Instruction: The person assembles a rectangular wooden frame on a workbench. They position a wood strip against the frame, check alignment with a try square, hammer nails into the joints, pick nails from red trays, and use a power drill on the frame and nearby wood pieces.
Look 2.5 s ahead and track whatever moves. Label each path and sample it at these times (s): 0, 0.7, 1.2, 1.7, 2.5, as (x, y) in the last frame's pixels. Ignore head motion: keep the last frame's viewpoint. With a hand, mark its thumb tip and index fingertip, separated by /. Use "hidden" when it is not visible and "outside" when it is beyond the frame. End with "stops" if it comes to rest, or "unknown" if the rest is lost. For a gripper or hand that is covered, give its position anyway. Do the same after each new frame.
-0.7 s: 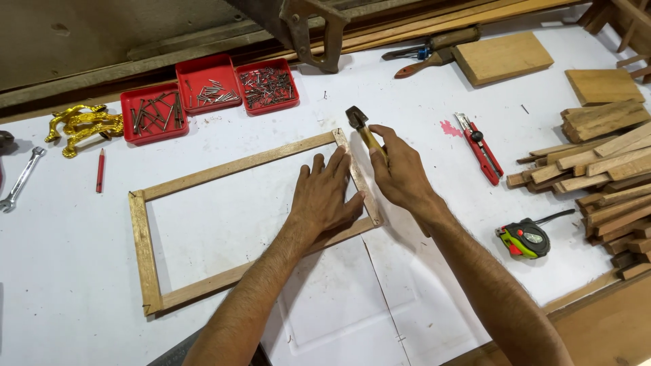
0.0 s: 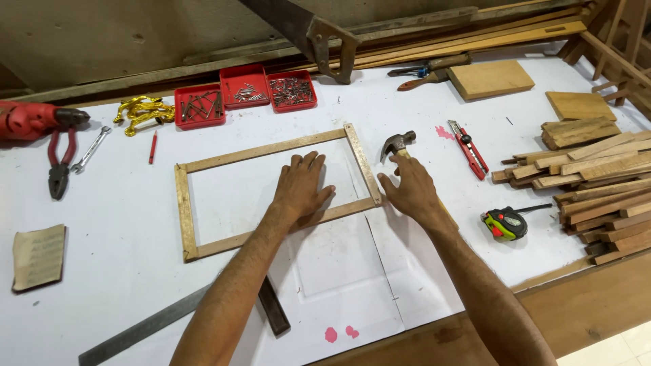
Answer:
rectangular wooden frame: (279, 190) (268, 193) (235, 199) (216, 212) (224, 218)
left hand: (331, 191)/(320, 157) (192, 220)/(172, 199) (158, 225)/(141, 211) (142, 240)/(122, 228) (316, 187)/(305, 163)
right hand: (381, 177)/(392, 159) (364, 189)/(366, 174) (337, 193)/(339, 176) (324, 203)/(325, 187) (373, 199)/(383, 172)

